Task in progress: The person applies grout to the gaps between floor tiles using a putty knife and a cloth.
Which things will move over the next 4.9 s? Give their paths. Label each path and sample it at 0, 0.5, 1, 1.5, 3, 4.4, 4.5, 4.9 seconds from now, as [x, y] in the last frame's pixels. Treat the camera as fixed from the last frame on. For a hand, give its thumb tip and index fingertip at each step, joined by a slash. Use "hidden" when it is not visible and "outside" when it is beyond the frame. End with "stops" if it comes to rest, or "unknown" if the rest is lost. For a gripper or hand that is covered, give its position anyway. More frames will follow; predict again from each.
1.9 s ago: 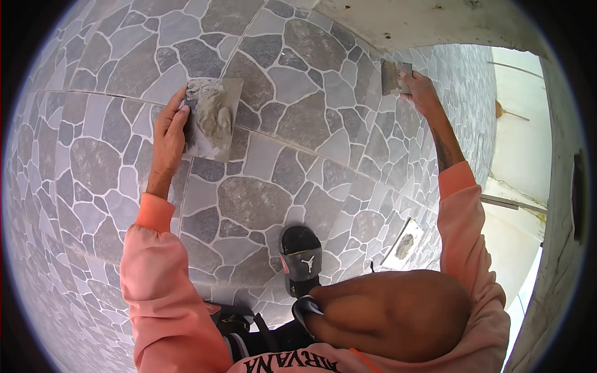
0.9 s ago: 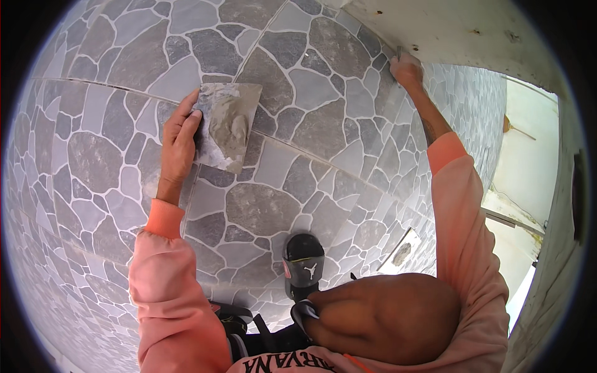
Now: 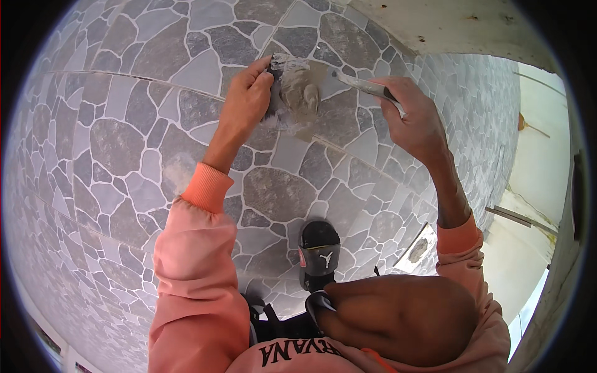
wide metal scraper loaded with grout: [297, 96] [299, 110] [295, 112] [235, 96] [236, 97] [275, 91] [274, 93] [270, 94]
pink rubber grout spreader: [366, 88] [343, 98] [349, 110] [409, 65] [405, 43] [302, 55] [296, 62] [313, 80]
left hand: [268, 74]/[273, 61] [276, 90]/[287, 82] [272, 90]/[285, 96] [209, 80]/[219, 64] [208, 84]/[217, 67] [245, 69]/[260, 59] [245, 70]/[261, 61] [247, 73]/[262, 64]
right hand: [385, 99]/[378, 83] [366, 103]/[355, 85] [369, 110]/[357, 90] [410, 63]/[410, 67] [398, 45]/[403, 45] [323, 61]/[314, 49] [320, 65]/[310, 54] [333, 74]/[321, 66]

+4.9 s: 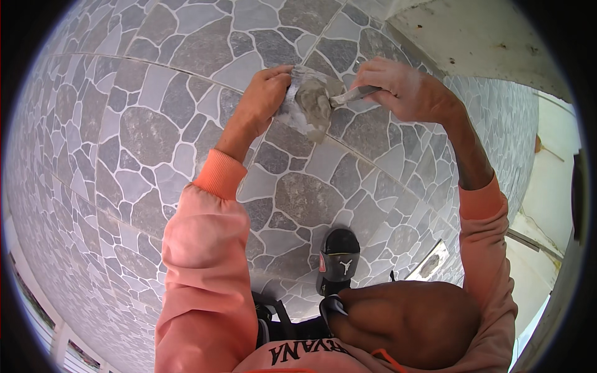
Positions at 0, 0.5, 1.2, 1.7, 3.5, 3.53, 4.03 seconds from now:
wide metal scraper loaded with grout: [309, 103] [254, 97] [258, 96] [248, 96] stops
pink rubber grout spreader: [354, 95] [421, 60] [414, 41] [392, 22] [449, 81] stops
left hand: [289, 80]/[303, 73] [230, 81]/[237, 65] [227, 84]/[234, 67] [224, 82]/[231, 67] [222, 82]/[225, 69] stops
right hand: [372, 91]/[362, 83] [416, 54]/[419, 60] [408, 36]/[413, 41] [393, 20]/[399, 22] [448, 81]/[452, 84] [446, 79]/[450, 81] [445, 75]/[448, 81]

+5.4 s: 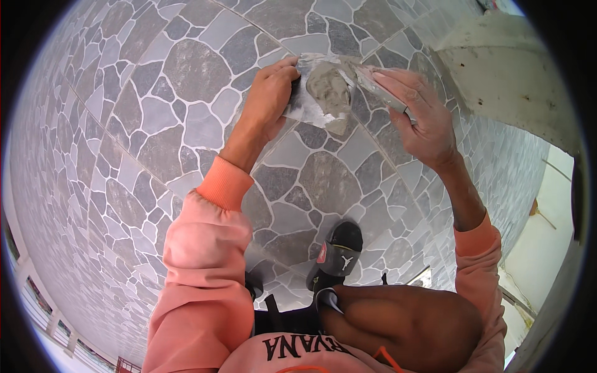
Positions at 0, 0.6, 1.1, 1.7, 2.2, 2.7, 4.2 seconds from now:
wide metal scraper loaded with grout: [324, 91] [329, 93] [331, 93] [322, 94] [272, 94] stops
pink rubber grout spreader: [381, 90] [390, 109] [393, 115] [400, 123] [421, 41] [418, 28] [385, 50]
left hand: [295, 71]/[306, 60] [301, 72]/[317, 59] [304, 68]/[319, 55] [296, 73]/[308, 61] [247, 81]/[252, 67] stops
right hand: [399, 102]/[380, 75] [407, 129]/[391, 115] [425, 136]/[407, 123] [425, 130]/[406, 116] [427, 49]/[422, 41] [433, 38]/[420, 23] [404, 64]/[387, 51]

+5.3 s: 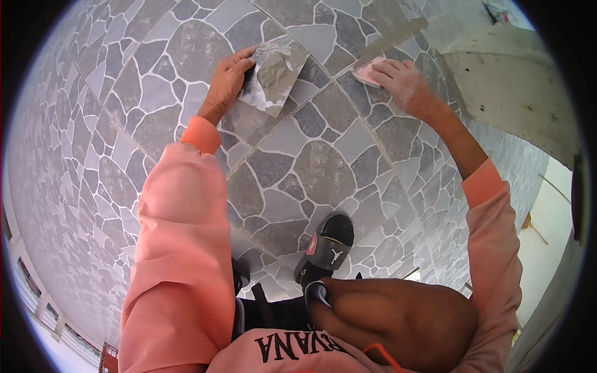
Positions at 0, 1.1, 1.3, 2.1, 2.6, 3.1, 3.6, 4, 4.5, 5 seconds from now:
wide metal scraper loaded with grout: [273, 76] [294, 88] [296, 86] [305, 89] [274, 73] [256, 93] [254, 93] [259, 91] [253, 95] [254, 97]
pink rubber grout spreader: [373, 72] [394, 110] [412, 98] [350, 108] [374, 100] [363, 76] [368, 76] [351, 80] [394, 52] [434, 17]
left hand: [252, 56]/[262, 46] [265, 68]/[275, 53] [267, 67]/[278, 52] [280, 67]/[284, 48] [245, 61]/[249, 41] [232, 81]/[234, 67] [231, 80]/[234, 66] [232, 80]/[235, 66] [229, 82]/[233, 67] [228, 85]/[230, 71]
right hand: [390, 81]/[373, 71] [424, 125]/[384, 100] [447, 115]/[395, 82] [353, 140]/[356, 99] [368, 118]/[367, 94] [355, 93]/[362, 74] [363, 90]/[369, 73] [346, 97]/[350, 76] [398, 64]/[402, 52] [436, 18]/[439, 16]

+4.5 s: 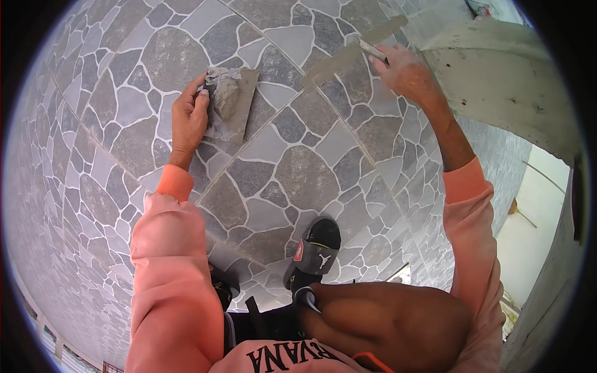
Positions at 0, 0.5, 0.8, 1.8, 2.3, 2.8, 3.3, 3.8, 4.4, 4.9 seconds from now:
pink rubber grout spreader: [373, 51] [413, 15] [404, 20] [339, 130] [378, 139] [319, 100] [337, 123] [354, 143] [342, 144] [370, 173]
right hand: [378, 63]/[382, 51] [416, 15]/[419, 13] [406, 22]/[409, 17] [344, 136]/[342, 133] [379, 141]/[373, 139] [313, 112]/[316, 98] [335, 144]/[337, 130] [352, 159]/[355, 147] [350, 161]/[352, 147] [368, 186]/[371, 173]

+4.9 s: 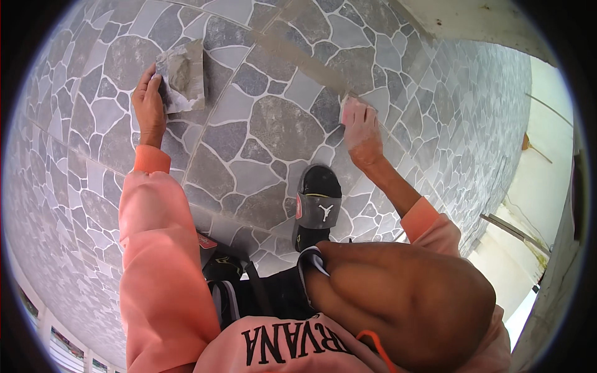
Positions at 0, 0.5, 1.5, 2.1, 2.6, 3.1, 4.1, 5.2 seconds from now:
wide metal scraper loaded with grout: [181, 77] [179, 78] [177, 80] [179, 81] [282, 77] [324, 85] [187, 76] [194, 77]
pink rubber grout spreader: [351, 110] [356, 85] [248, 42] [373, 128] [395, 99] [360, 124] [437, 54] outside
left hand: [153, 76]/[155, 65] [153, 77]/[155, 65] [153, 78]/[156, 66] [152, 78]/[154, 67] [254, 67]/[258, 55] [302, 76]/[313, 63] [162, 76]/[162, 63] [170, 78]/[169, 66]
right hand: [353, 124]/[351, 109] [356, 106]/[350, 88] [263, 43]/[248, 47] [395, 139]/[371, 131] [401, 117]/[395, 101] [363, 140]/[360, 118] [433, 46]/[437, 54] outside

